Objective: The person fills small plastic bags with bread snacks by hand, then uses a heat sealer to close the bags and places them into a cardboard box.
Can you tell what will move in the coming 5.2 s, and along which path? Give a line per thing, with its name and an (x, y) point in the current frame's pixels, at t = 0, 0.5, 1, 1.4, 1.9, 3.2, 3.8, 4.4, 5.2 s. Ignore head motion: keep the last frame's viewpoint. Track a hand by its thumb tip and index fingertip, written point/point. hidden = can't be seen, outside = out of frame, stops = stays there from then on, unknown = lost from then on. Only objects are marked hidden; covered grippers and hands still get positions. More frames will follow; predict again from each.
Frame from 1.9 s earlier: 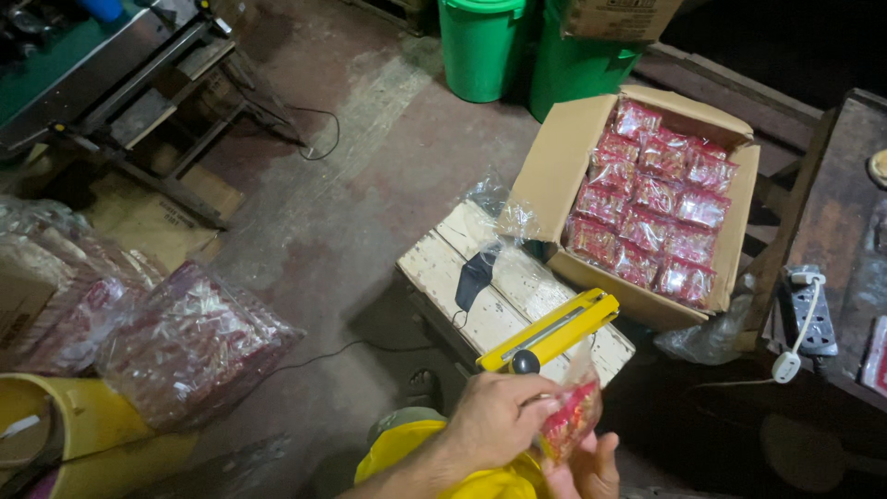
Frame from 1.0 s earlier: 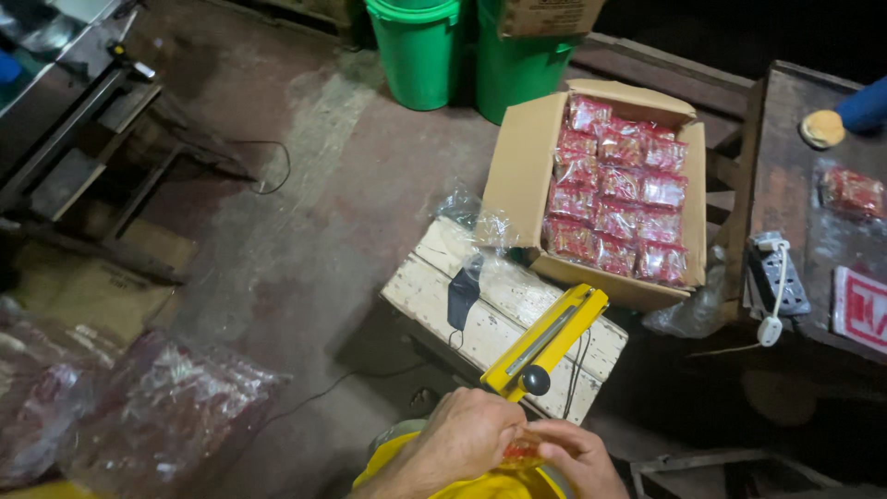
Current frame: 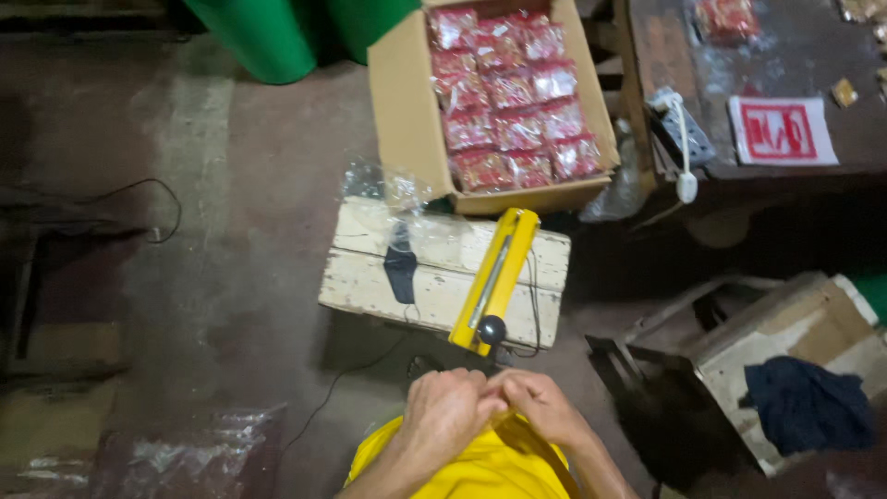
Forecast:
red snack packet in clear plastic: (506, 396) (546, 381) (524, 334) (533, 294) (540, 284) (541, 286) (549, 385) (583, 421) (529, 405)
yellow heat sealer: (496, 281) (496, 281) (496, 281) (496, 281) (519, 269) (511, 274) stops
left hand: (504, 410)/(477, 402) (529, 374)/(529, 381) (477, 327)/(478, 331) (489, 287)/(475, 293) (517, 332)/(506, 335) (503, 342)/(492, 344) (515, 395)/(520, 390) (554, 421)/(558, 421) (497, 427)/(495, 428)
right hand: (507, 388)/(488, 404) (576, 391)/(526, 373) (515, 328)/(515, 325) (520, 289)/(524, 292) (528, 286)/(528, 287) (523, 280)/(529, 275) (553, 389)/(555, 368) (570, 423)/(568, 405) (565, 399)/(553, 393)

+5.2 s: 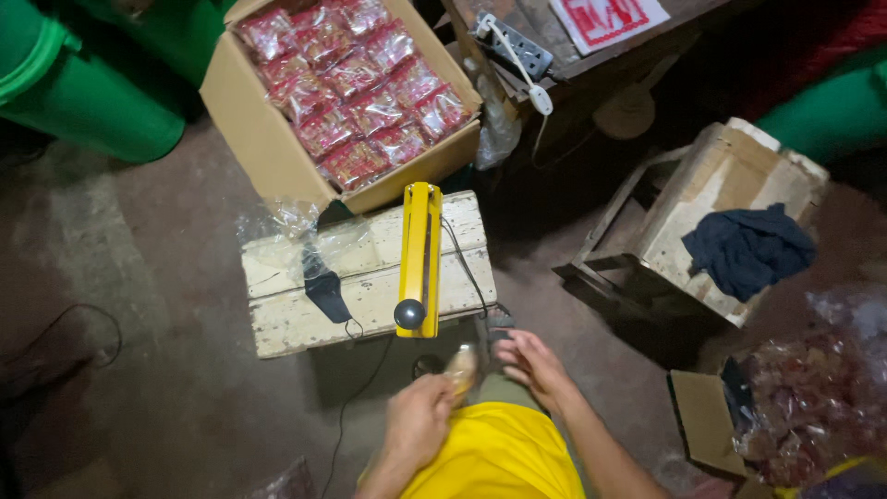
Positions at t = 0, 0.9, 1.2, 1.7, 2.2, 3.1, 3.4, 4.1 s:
red snack packet in clear plastic: (460, 371) (356, 333) (368, 283) (361, 287) stops
black power cord with plug: (466, 270) (492, 277) (522, 292) (538, 308) (544, 310) (546, 341) (552, 362) (569, 326)
left hand: (453, 402)/(452, 403) (354, 345)/(359, 343) (356, 298)/(355, 294) (347, 300)/(344, 296) (337, 308)/(311, 317) (472, 348)/(488, 343) (428, 334)/(450, 326) (520, 321)/(535, 299)
right hand: (514, 345)/(505, 344) (528, 316)/(540, 320) (574, 340)/(585, 346) (590, 361)/(603, 355) (579, 338)/(586, 335) (619, 340)/(611, 326) (666, 382)/(662, 393) (707, 307)/(692, 297)

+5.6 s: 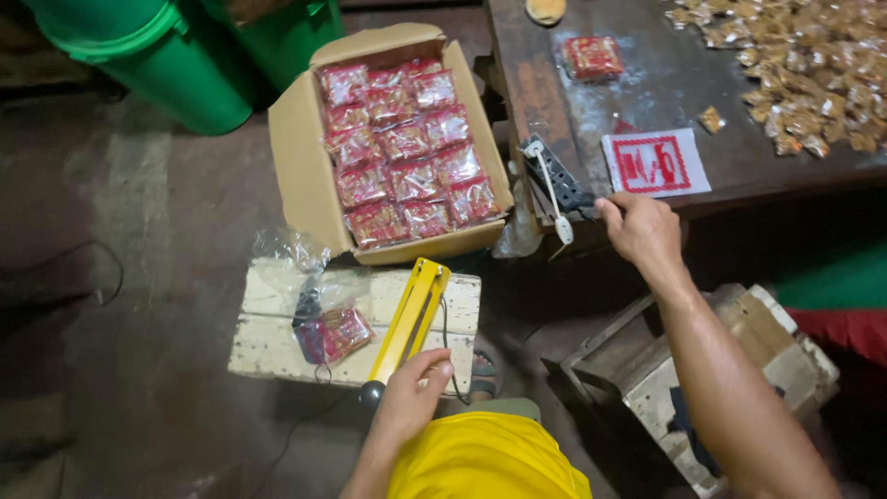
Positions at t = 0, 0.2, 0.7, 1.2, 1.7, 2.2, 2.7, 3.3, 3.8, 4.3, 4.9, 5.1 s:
red snack packet in clear plastic: (341, 333) (341, 333) (341, 333) (341, 333) (341, 333) (341, 333) (341, 333) (341, 333) (349, 337) (303, 350) (471, 437) (476, 436)
black power cord with plug: (586, 212) (580, 208) (572, 203) (580, 198) (575, 201) (572, 186) (578, 183) (588, 201) stops
left hand: (449, 374)/(453, 362) (443, 379)/(446, 367) (440, 377)/(440, 366) (430, 378)/(429, 365) (430, 384)/(429, 371) (442, 380)/(440, 368) (442, 379)/(441, 366) (308, 346)/(306, 344) (328, 343)/(316, 353) (300, 363)/(297, 370) (457, 435)/(443, 432) (466, 432)/(448, 387)
right hand: (602, 212)/(607, 215) (591, 203)/(598, 211) (578, 186)/(603, 198) (580, 189)/(613, 208) (577, 196)/(607, 212) (569, 180)/(600, 197) (580, 186)/(593, 185) (556, 260)/(565, 248) (477, 457)/(479, 457) (429, 438)/(427, 426) (455, 439)/(438, 384) (478, 426)/(464, 395)

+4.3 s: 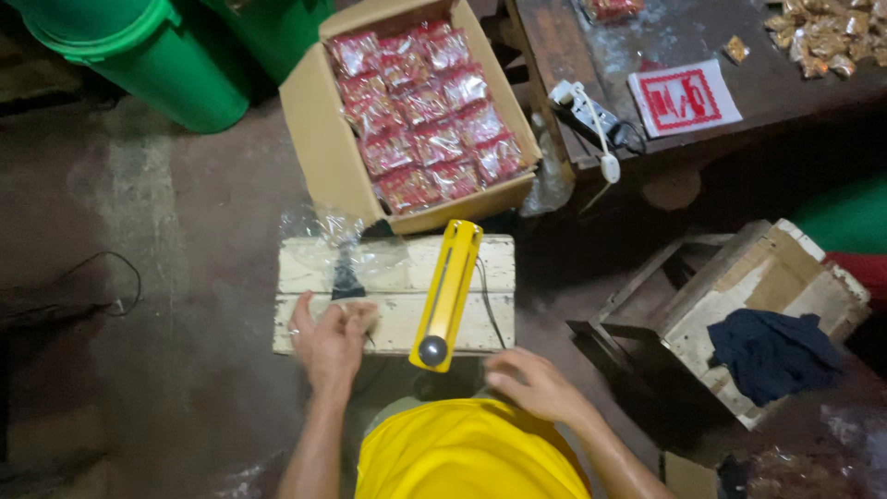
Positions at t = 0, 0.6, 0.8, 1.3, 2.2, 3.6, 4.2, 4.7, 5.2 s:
red snack packet in clear plastic: (353, 315) (555, 372) (561, 371) (572, 342) (530, 375) (482, 299) (482, 298) (474, 303) (515, 344)
yellow heat sealer: (446, 295) (446, 295) (446, 295) (446, 295) (446, 295) (456, 280) (454, 285) (453, 285) (451, 293)
left hand: (353, 327)/(351, 334) (540, 362)/(528, 359) (548, 358)/(523, 319) (556, 342)/(554, 332) (516, 366)/(516, 368) (456, 348)/(446, 352) (452, 352)/(441, 361) (461, 358)/(445, 351) (495, 438)/(483, 412)
right hand: (491, 385)/(485, 375) (531, 371)/(504, 324) (551, 358)/(532, 331) (598, 307)/(569, 312) (558, 354)/(517, 348) (478, 289)/(486, 296) (478, 290)/(485, 293) (463, 284)/(485, 285) (529, 341)/(530, 334)

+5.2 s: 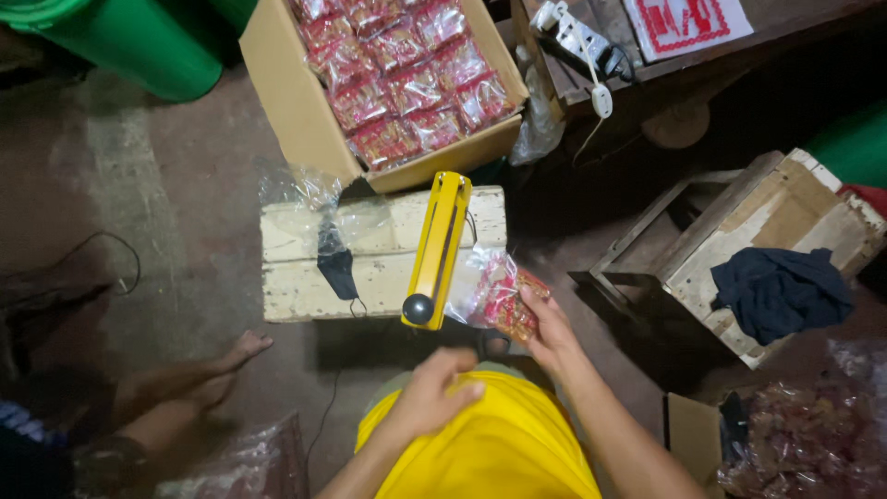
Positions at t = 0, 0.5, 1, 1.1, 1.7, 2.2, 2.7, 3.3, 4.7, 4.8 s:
red snack packet in clear plastic: (504, 295) (527, 304) (542, 321) (544, 330) (544, 327) (508, 331) (515, 342) (488, 294) (562, 337) (555, 352)
white wooden bench: (384, 255) (384, 255) (384, 255) (384, 255) (384, 255) (384, 255) (386, 253) (376, 260) (425, 246) (425, 246)
empty clear plastic bag: (316, 208) (316, 208) (316, 208) (316, 208) (316, 208) (316, 208) (316, 208) (316, 208) (322, 218) (315, 227)
left hand: (483, 389)/(472, 365) (514, 295)/(510, 294) (540, 311)/(536, 308) (538, 315)/(535, 311) (525, 306)/(528, 305) (472, 310)/(475, 304) (310, 287)/(297, 284) (280, 264)/(259, 277) (379, 254)/(367, 232) (371, 252)/(371, 242)
right hand: (519, 290)/(521, 284) (572, 283)/(563, 263) (561, 308)/(558, 305) (563, 315)/(558, 307) (559, 309)/(556, 301) (530, 309)/(529, 307) (526, 324)/(525, 324) (489, 263)/(485, 267) (579, 319)/(575, 328) (574, 335)/(568, 342)

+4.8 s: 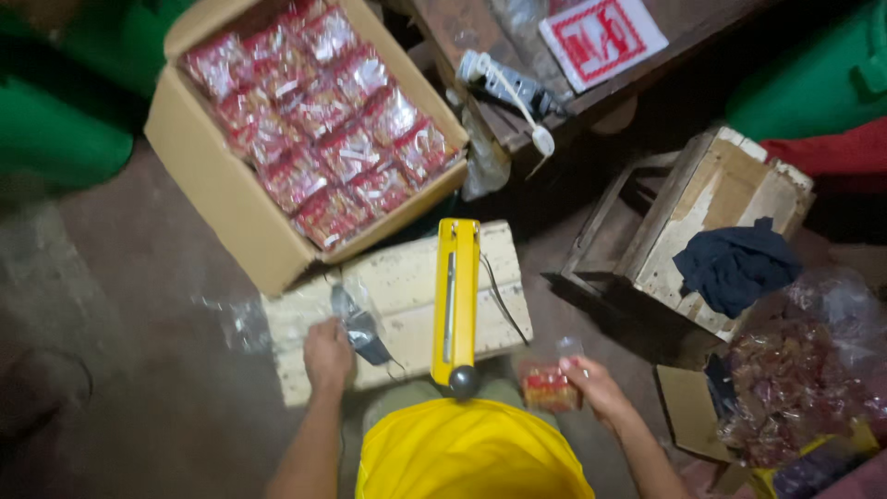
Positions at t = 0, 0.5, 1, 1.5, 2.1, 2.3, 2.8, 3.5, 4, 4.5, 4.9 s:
red snack packet in clear plastic: (550, 385) (560, 351) (544, 306) (635, 104) (625, 7) (625, 7) (625, 7) (625, 7) hidden hidden hidden
red snack packet in clear plastic: (331, 218) (331, 218) (331, 218) (331, 218) (331, 218) (331, 218) (328, 226) (566, 374) (494, 358) (489, 309) (489, 310)
empty clear plastic bag: (277, 319) (309, 310) stops
left hand: (344, 336)/(341, 323) (368, 344)/(364, 315) (543, 321)/(533, 280) (480, 329)/(470, 309) (390, 298)/(388, 302) (331, 231)/(300, 244) (339, 237)/(309, 248) (557, 379)/(516, 331) (451, 355)/(448, 359) (473, 351)/(461, 353) (478, 367)/(470, 372)
right hand: (565, 368)/(560, 374) (585, 347)/(578, 347) (577, 304)/(560, 300) (708, 83)/(698, 84) (570, 298)/(572, 321) (565, 370)/(561, 380) (561, 353)/(557, 344) (586, 367)/(571, 348) (501, 350)/(510, 338) (484, 303)/(499, 296) (487, 300)/(498, 292)

